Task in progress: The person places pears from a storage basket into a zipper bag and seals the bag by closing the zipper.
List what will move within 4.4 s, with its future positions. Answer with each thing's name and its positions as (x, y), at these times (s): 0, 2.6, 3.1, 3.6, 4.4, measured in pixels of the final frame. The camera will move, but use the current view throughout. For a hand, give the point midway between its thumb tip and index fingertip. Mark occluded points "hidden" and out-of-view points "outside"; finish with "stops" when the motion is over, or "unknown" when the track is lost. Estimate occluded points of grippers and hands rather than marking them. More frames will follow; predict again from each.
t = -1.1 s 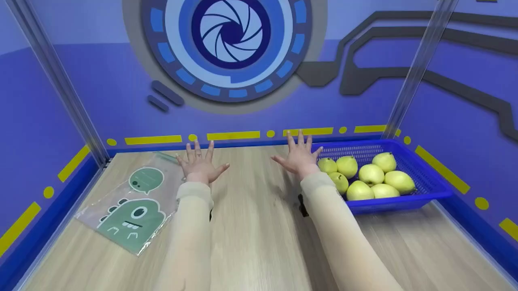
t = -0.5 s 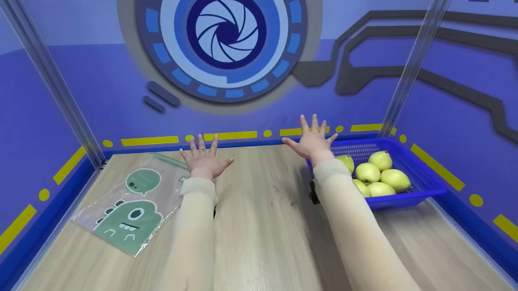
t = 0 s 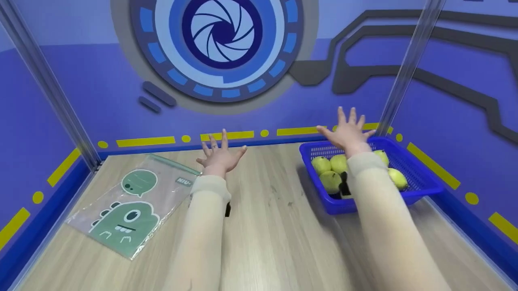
blue plastic basket: (368, 174) (368, 174) (364, 174) (344, 175) (306, 179)
left hand: (238, 141) (319, 176) (314, 177) (294, 178) (255, 182)

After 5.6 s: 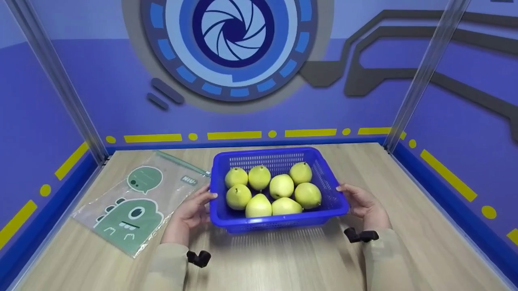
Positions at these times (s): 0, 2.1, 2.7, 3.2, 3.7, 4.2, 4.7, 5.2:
clear zipper bag with green dinosaur print: (141, 203) (141, 202) (142, 212) (140, 221) (139, 222) stops
left hand: (220, 191) (167, 196) (156, 209) (152, 226) unknown

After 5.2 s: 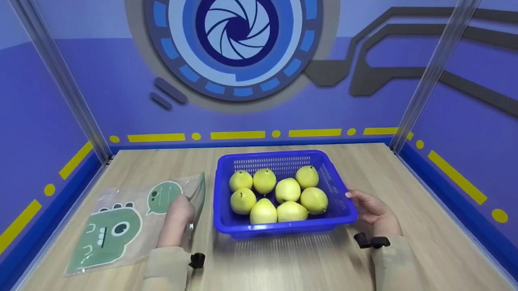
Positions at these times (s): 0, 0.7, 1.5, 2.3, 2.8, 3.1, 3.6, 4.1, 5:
clear zipper bag with green dinosaur print: (139, 223) (145, 214) (157, 209) (167, 210) (175, 207) (176, 207) (176, 210) stops
left hand: (193, 209) (186, 187) (193, 181) (197, 187) (162, 180) (167, 178) (166, 177) (183, 178) (190, 178)
right hand: (342, 194) (346, 186) (242, 186) (203, 192) (226, 191) (227, 192) (230, 190) (224, 189) (255, 196)

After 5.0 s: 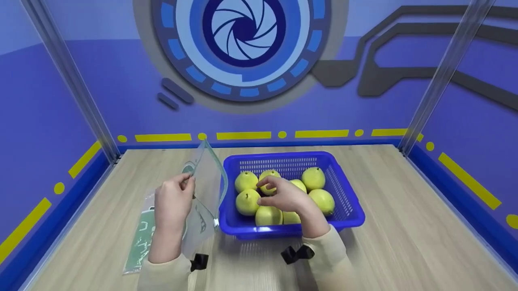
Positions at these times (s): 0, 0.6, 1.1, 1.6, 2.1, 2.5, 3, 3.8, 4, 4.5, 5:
yellow-green pear: (268, 216) (268, 216) (266, 212) (266, 209) (263, 199) (260, 185) (247, 180) (227, 191) (227, 190) (212, 194) hidden
left hand: (196, 178) (197, 178) (197, 179) (199, 178) (200, 178) (204, 180) (214, 184) (211, 182) (210, 181) (206, 180) (201, 179)
right hand: (261, 197) (263, 215) (264, 216) (265, 214) (260, 202) (254, 189) (240, 183) (223, 197) (223, 196) (227, 190) (248, 180)

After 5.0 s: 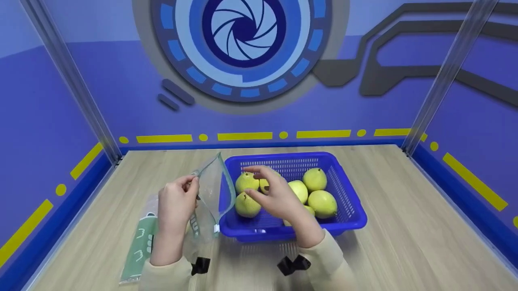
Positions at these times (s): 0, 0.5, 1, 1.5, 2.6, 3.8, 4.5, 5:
yellow-green pear: (299, 216) (299, 216) (299, 216) (299, 216) (292, 214) (278, 195) (263, 184) (244, 183)
right hand: (248, 182) (271, 188) (283, 198) (290, 210) (291, 220) (273, 195) (259, 185) (243, 182)

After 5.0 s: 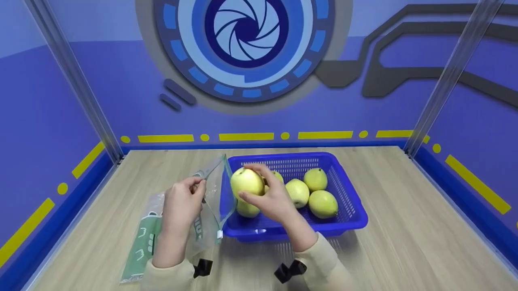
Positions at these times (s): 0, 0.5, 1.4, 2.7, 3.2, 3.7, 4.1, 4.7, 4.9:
yellow-green pear: (247, 184) (221, 187) (211, 199) (199, 220) stops
right hand: (245, 182) (220, 185) (206, 199) (233, 197) (262, 193) (295, 186) (311, 188) (315, 201) (315, 205)

